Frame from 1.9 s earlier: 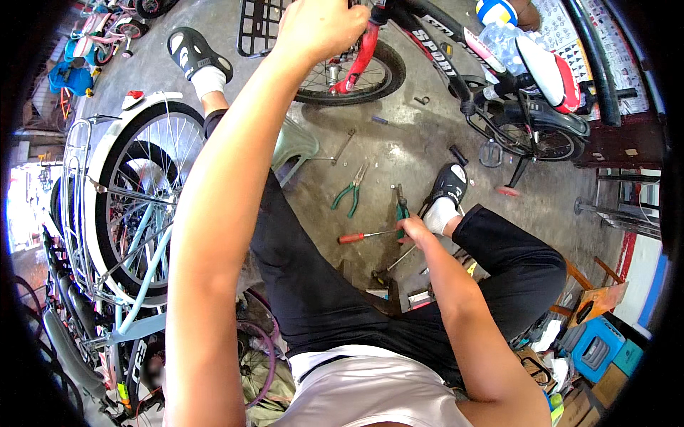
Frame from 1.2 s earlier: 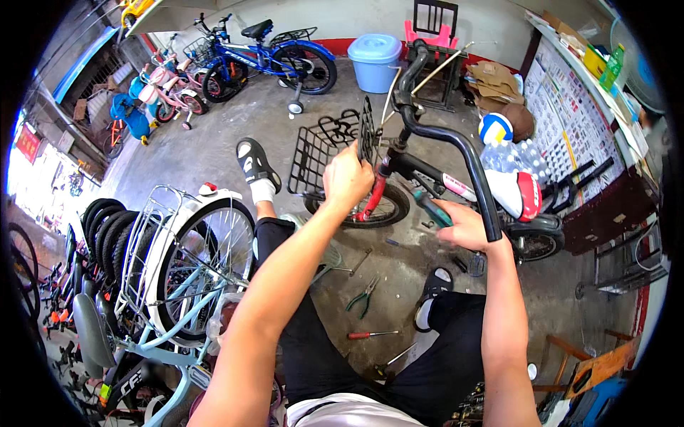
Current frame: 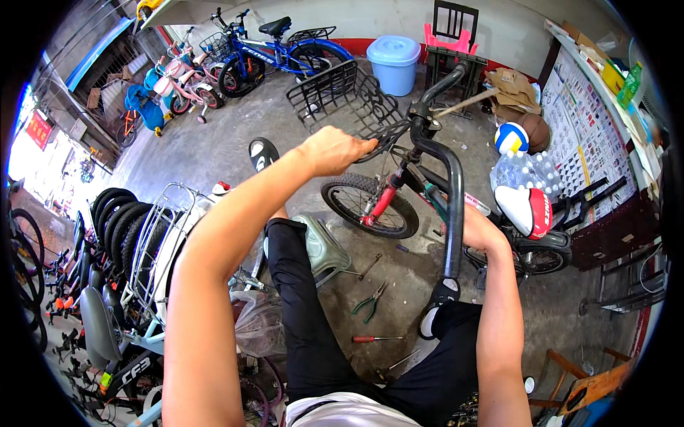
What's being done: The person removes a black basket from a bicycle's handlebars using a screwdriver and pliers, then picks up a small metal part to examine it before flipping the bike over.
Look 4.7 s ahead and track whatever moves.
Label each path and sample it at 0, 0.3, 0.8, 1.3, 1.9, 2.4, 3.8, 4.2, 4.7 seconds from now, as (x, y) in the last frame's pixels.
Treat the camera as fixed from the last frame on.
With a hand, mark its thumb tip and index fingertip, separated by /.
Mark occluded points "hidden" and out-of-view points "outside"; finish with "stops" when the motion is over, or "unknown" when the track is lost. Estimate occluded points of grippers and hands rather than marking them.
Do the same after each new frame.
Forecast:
black wire basket: (344, 107) (351, 105) (347, 89) (353, 160) (352, 163) (354, 159) (353, 160) stops
green-handled combination pliers: (433, 195) (435, 194) (433, 194) (431, 199) (409, 196) (401, 194) (385, 179) (389, 179) (397, 175)
left hand: (349, 157)/(374, 140) (359, 159)/(375, 146) (368, 147)/(370, 142) (369, 174)/(373, 167) (374, 176)/(374, 179) (375, 177)/(373, 180) (373, 176)/(374, 173) (375, 174)/(375, 172) (378, 177)/(378, 176)
right hand: (444, 230)/(438, 202) (447, 228)/(441, 201) (440, 225)/(437, 199) (436, 235)/(431, 202) (410, 230)/(412, 200) (403, 226)/(414, 192) (379, 214)/(402, 179) (384, 212)/(403, 180) (390, 198)/(402, 193)

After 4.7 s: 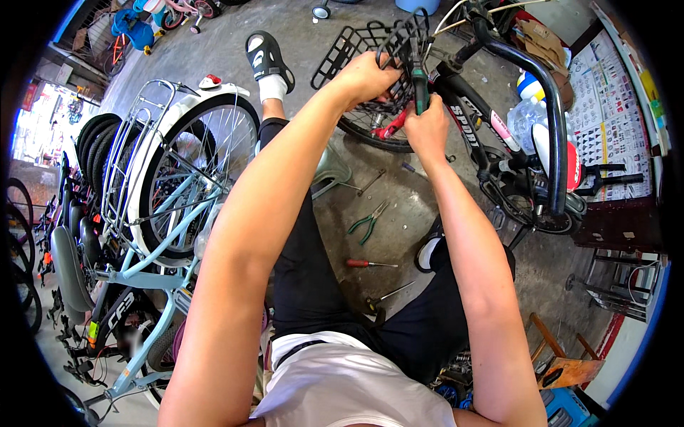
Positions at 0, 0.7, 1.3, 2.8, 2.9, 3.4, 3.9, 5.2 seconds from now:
black wire basket: (371, 58) (329, 27) (304, 26) (407, 50) stops
green-handled combination pliers: (420, 81) (397, 113) (385, 170) (371, 237) (373, 242) (353, 253) (371, 257) (371, 257)
left hand: (403, 75)/(402, 76) (332, 43)/(335, 40) (316, 48)/(307, 46) (378, 245)/(372, 245) (375, 253)/(363, 245) (382, 254)/(376, 245) (393, 227)/(393, 223) (425, 187)/(428, 173)
right hand: (411, 104)/(424, 102) (394, 152)/(392, 128) (413, 188)/(410, 168) (449, 228)/(456, 209) (465, 216)/(472, 196) (473, 219)/(478, 198) (451, 247)/(452, 235) (436, 201)/(449, 194)

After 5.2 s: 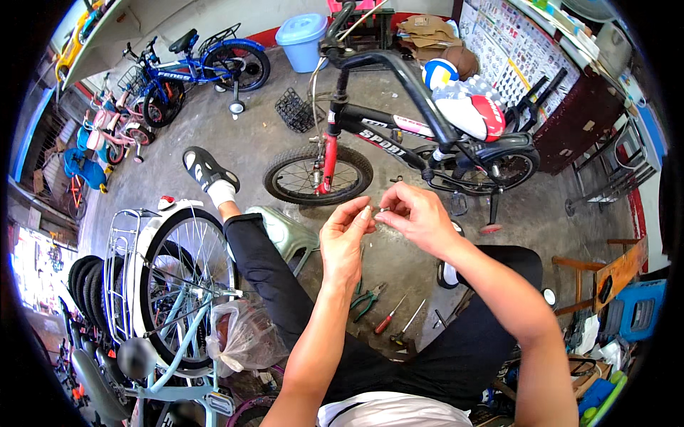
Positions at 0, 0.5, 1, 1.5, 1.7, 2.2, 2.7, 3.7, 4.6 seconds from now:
small metal bolt: (378, 210) (375, 210) (369, 213) (370, 216) (368, 210) (353, 207) (362, 202) (377, 194) (362, 191)
left hand: (366, 212)/(364, 199) (367, 216)/(362, 206) (341, 255)/(339, 248) outside outside outside (316, 422)/(314, 422) (305, 406)/(303, 406) (292, 269)/(293, 262)
right hand: (380, 217)/(389, 206) (385, 217)/(380, 206) (377, 218)/(370, 207) (379, 221)/(372, 213) (376, 215)/(370, 206) (366, 209)/(359, 199) (366, 208)/(361, 197) (382, 201)/(376, 191) (368, 196)/(363, 185)

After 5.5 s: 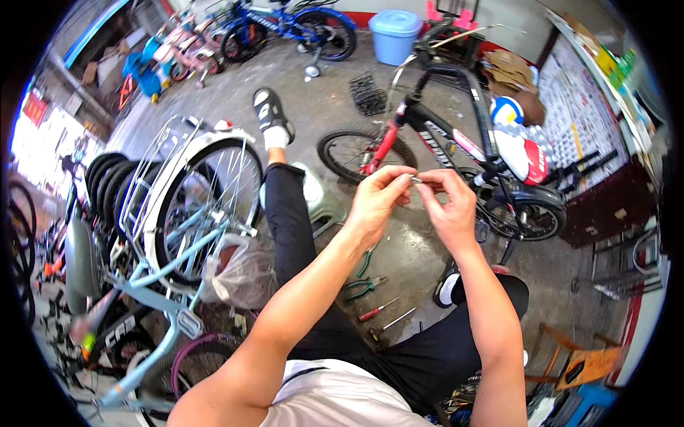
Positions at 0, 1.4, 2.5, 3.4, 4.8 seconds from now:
small metal bolt: (415, 178) (406, 180) (406, 177) (412, 176) (461, 202)
left hand: (405, 178)/(410, 172) (400, 184)/(402, 174) (398, 174)/(400, 168) (398, 190)/(399, 178) (443, 197)/(442, 186)
right hand: (420, 186)/(425, 177) (410, 184)/(409, 179) (412, 180)/(413, 177) (417, 180)/(419, 176) (467, 214)/(474, 204)

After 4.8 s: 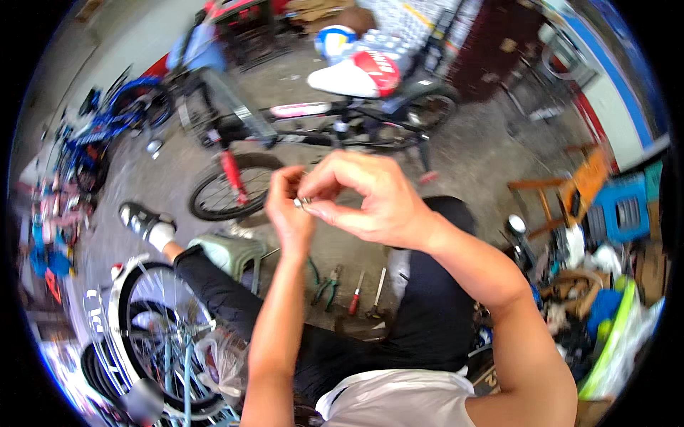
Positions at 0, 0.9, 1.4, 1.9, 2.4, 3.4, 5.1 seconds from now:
black and red child's bicycle: (305, 126) (305, 126) (305, 126) (305, 126) (311, 131) (328, 187) (336, 226)
left hand: (308, 182)/(300, 173) (461, 158)/(456, 151) (458, 148)/(452, 142) (309, 124)/(304, 117) (292, 103)/(284, 100) (322, 206)/(319, 194) (341, 266)/(338, 258)
right hand: (319, 207)/(317, 192) (482, 286)/(484, 285) (480, 276)/(484, 274) (479, 201)/(478, 196) (392, 68)/(398, 63) (434, 176)/(436, 151) (426, 215)/(420, 187)

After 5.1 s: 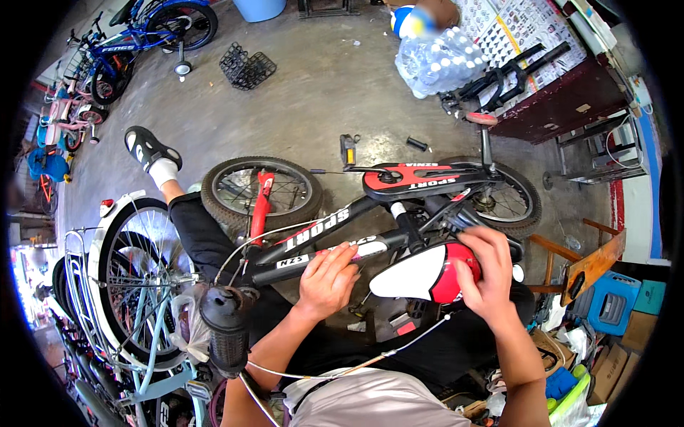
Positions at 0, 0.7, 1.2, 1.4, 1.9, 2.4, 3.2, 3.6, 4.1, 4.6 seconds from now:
black and red child's bicycle: (358, 227) (367, 231) (370, 225) (370, 225) (361, 223) (348, 206) (365, 100) (365, 100) (364, 91) (344, 78)
left hand: (352, 275)/(353, 268) (352, 281)/(351, 276) (351, 279)/(350, 274) (351, 280)/(350, 274) (354, 278)/(354, 270) (358, 240)/(358, 225) (329, 260)/(325, 254) (348, 262)/(344, 257) (343, 269)/(337, 266) (344, 267)/(339, 265)
right hand: (461, 265)/(468, 237) (396, 278)/(419, 269) (392, 285)/(415, 265) (393, 282)/(418, 269) (400, 273)/(419, 255) (388, 238)/(382, 210) (451, 107)/(445, 76) (469, 109)/(457, 80) (441, 59)/(433, 20) (439, 67)/(437, 36)

